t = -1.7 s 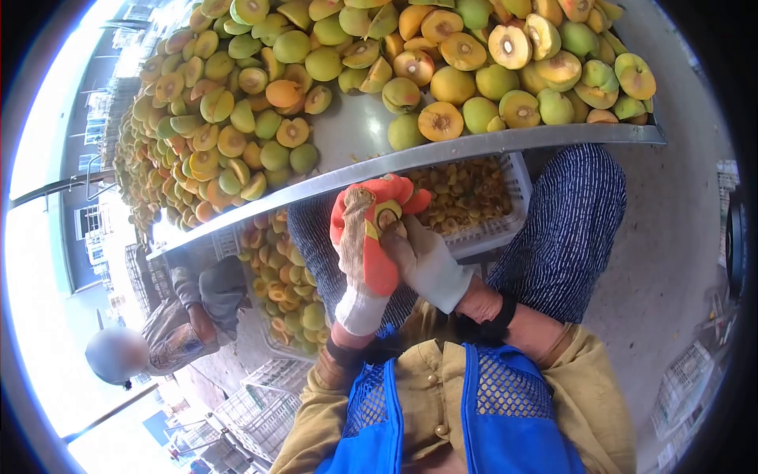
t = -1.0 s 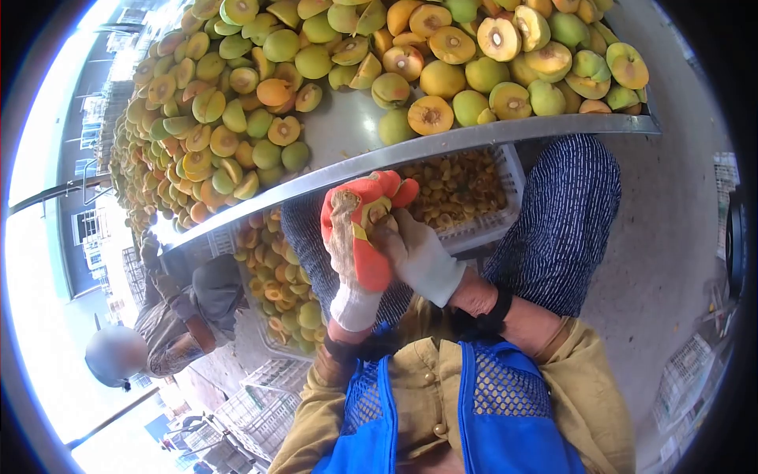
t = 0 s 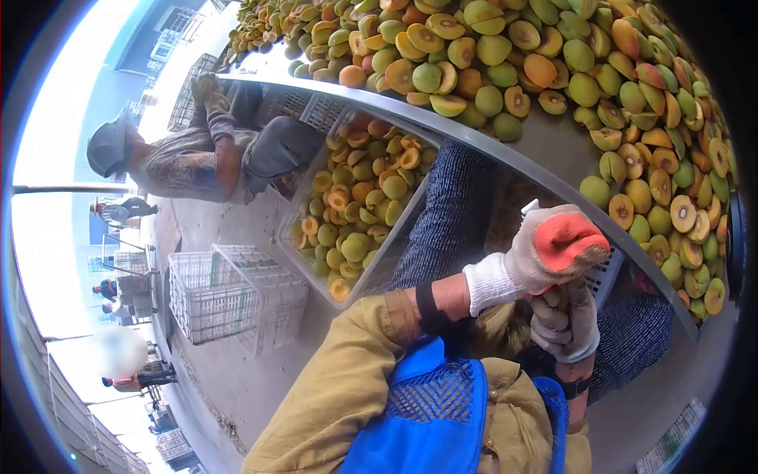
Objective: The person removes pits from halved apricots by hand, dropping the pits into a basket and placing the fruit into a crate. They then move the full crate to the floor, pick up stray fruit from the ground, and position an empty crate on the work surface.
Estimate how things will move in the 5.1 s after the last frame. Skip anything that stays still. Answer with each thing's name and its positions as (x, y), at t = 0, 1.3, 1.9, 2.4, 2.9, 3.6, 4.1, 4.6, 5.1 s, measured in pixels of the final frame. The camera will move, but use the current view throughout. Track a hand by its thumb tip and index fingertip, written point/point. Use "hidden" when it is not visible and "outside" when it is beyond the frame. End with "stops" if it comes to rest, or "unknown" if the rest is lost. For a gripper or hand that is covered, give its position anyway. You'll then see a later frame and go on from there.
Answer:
metal pitting tool: hidden (570, 262) (541, 251) (631, 223) (646, 189) (573, 237) (591, 228) (551, 237) (546, 246)
orange apricot half: (621, 211) (621, 211) (621, 211) (621, 211) (625, 210) (553, 218) (558, 231) (557, 231) (555, 240)
left hand: (594, 264)/(594, 239) (311, 191)/(311, 187) (348, 220)/(348, 206) (335, 225)/(339, 212) (334, 175)/(334, 158) (547, 181)/(577, 190) (577, 231)/(577, 209) (569, 201)/(564, 195) (575, 211)/(574, 203)
right hand: (583, 263)/(548, 294) (583, 253)/(571, 284) (553, 243)/(542, 273) (615, 228)/(622, 225) (634, 203)/(641, 198) (568, 255)/(564, 254) (592, 239)/(571, 242) (548, 250)/(543, 257) (544, 256)/(536, 253)

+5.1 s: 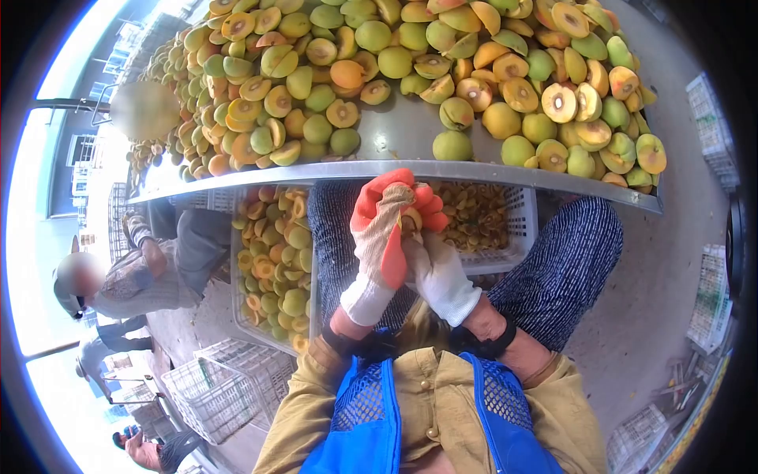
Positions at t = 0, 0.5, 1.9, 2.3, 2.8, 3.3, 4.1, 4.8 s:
metal pitting tool: (411, 228) hidden hidden (421, 243) (433, 231) (407, 236) (418, 229) (419, 232)
white crate of apricot halves: (275, 263) (275, 263) (275, 263) (275, 263) (275, 263) (275, 263) (286, 251) (289, 250)
orange apricot half: (409, 220) (411, 219) hidden (391, 242) hidden hidden hidden hidden
left hand: (402, 186)/(406, 178) (405, 193)/(406, 167) (373, 196)/(388, 168) (351, 180)/(375, 160) (298, 235)/(297, 224) (304, 225)/(300, 216) (241, 220)/(235, 216) (246, 196)/(241, 191)
right hand: (409, 239)/(408, 238) (415, 244)/(402, 266) (398, 222)/(403, 256) (430, 241)/(440, 285) (441, 215)/(446, 255) (419, 228)/(425, 265) (427, 215)/(420, 248) (427, 218)/(418, 247)

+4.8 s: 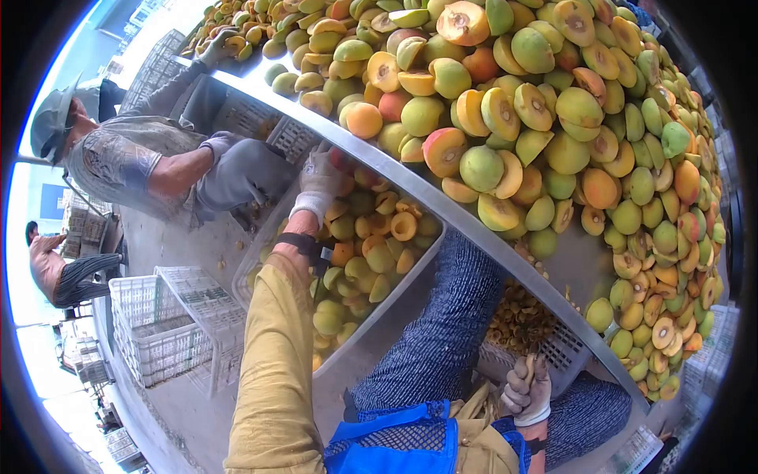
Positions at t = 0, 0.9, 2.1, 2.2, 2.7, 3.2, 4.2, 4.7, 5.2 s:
metal pitting tool: (532, 361) (527, 366) (646, 301) (648, 320) (656, 335) (654, 314) hidden hidden (583, 407)
white crate of apricot halves: (353, 255) (341, 275) (329, 261) stops
yellow-green apricot half: (623, 294) (623, 294) (614, 290) (611, 298) (589, 325) (569, 309) hidden hidden hidden
yellow apricot half: hidden hidden hidden hidden (614, 331) (620, 299) stops
left hand: (347, 165)/(343, 153) (346, 168)/(340, 157) (647, 353)/(646, 304) (647, 365)/(651, 316) (628, 361)/(640, 335) (612, 334)/(625, 316) (593, 395)/(592, 386) (599, 428)/(589, 419) (428, 335)/(434, 330)
right hand: (545, 354)/(525, 374) (536, 357)/(520, 388) (626, 331)/(638, 306) (621, 348)/(643, 319) (645, 356)/(625, 348) (651, 321)/(645, 311) (554, 404)/(541, 375) (576, 405)/(545, 415) (595, 406)/(571, 426)

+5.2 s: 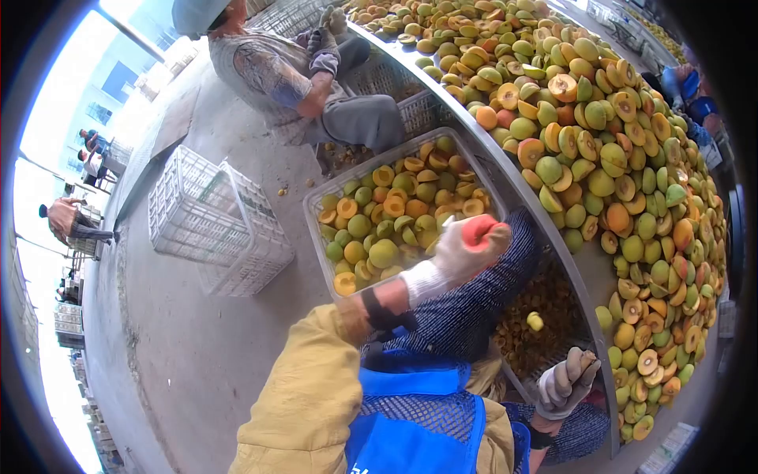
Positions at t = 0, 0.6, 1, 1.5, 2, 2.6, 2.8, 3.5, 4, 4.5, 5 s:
metal pitting tool: (589, 358) (565, 340) (549, 333) (540, 318) (538, 314) (604, 339) (648, 330) (644, 297) (636, 328) (605, 330) (579, 324)
white crate of apricot halves: (400, 213) (401, 214) (404, 217) (407, 217) (408, 217) (403, 215) (418, 218) stops
yellow apricot half: (620, 305) (620, 305) (620, 305) (620, 305) (620, 305) (620, 305) (620, 305) (631, 298) (611, 323) (600, 320) (595, 326)
left hand: (504, 233)/(503, 240) (300, 193)/(303, 196) (296, 202)/(291, 192) (318, 209)/(319, 195) (319, 208)/(318, 202) (333, 184)/(335, 173) (450, 183)/(458, 167) (629, 292)/(632, 276) (621, 311)/(622, 314) (613, 306)/(617, 299) (608, 307)/(610, 309)
right hand: (599, 359)/(577, 377) (571, 344)/(552, 363) (559, 334)/(541, 354) (549, 323)/(527, 336) (543, 319)/(523, 335) (606, 342)/(584, 353) (639, 335)/(634, 337) (632, 299)/(624, 308) (621, 324)/(620, 329) (596, 342)/(588, 341) (571, 333)/(572, 337)

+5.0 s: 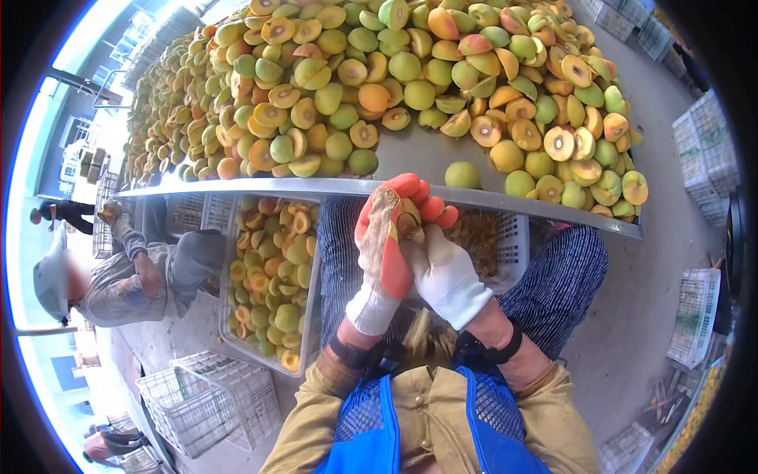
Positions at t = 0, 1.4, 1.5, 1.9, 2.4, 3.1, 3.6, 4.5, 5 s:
metal pitting tool: (410, 225) (406, 237) (405, 238) (410, 248) (404, 245) (405, 245) hidden hidden hidden
yellow apricot half: (407, 217) (413, 229) (413, 230) (415, 233) (412, 228) (411, 226) (418, 228) hidden hidden
left hand: (387, 195)/(410, 183) (393, 211)/(415, 202) (396, 211)/(417, 205) (403, 214)/(424, 212) (404, 218)/(416, 206) (399, 213)/(415, 204) (417, 200)/(437, 211) (427, 295)/(426, 275) (391, 240)/(415, 258)
right hand: (406, 242)/(421, 239) (402, 251)/(411, 239) (403, 253)/(412, 243) (403, 258)/(412, 249) (398, 250)/(405, 240) (401, 244)/(396, 249) (414, 254)/(408, 270) (413, 289)/(416, 318) (441, 258)/(434, 298)

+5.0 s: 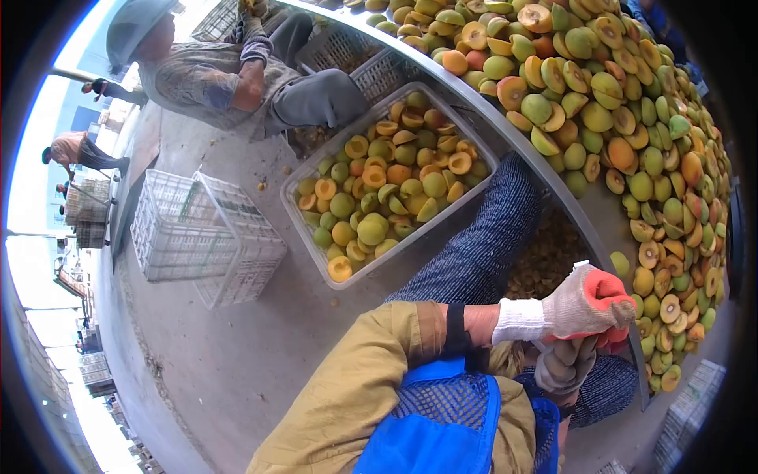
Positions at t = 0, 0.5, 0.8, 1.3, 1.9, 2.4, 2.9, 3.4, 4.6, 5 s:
metal pitting tool: hidden (600, 334) (589, 328) (573, 320) (571, 308) (616, 303) (660, 297) (605, 304) (584, 290) (607, 298)
green apricot half: (619, 265) (619, 265) (619, 265) (619, 265) (619, 265) (620, 259) (631, 293) (607, 295) (601, 294) (602, 290)
left hand: (632, 308)/(616, 324) (481, 204)/(475, 194) (409, 246)/(422, 225) (387, 199)/(392, 184) (397, 209)/(394, 200) (633, 245)/(638, 219) (644, 303)/(650, 279) (625, 280)/(628, 266) (615, 283)/(619, 277) (617, 247)/(623, 268)
right hand: (608, 329)/(582, 352) (604, 329)/(589, 349) (594, 321)/(579, 342) (585, 316)/(571, 338) (580, 310)/(556, 325) (616, 261)/(626, 258) (652, 303)/(639, 294) (599, 313)/(591, 316) (582, 300)/(572, 300) (608, 310)/(579, 317)

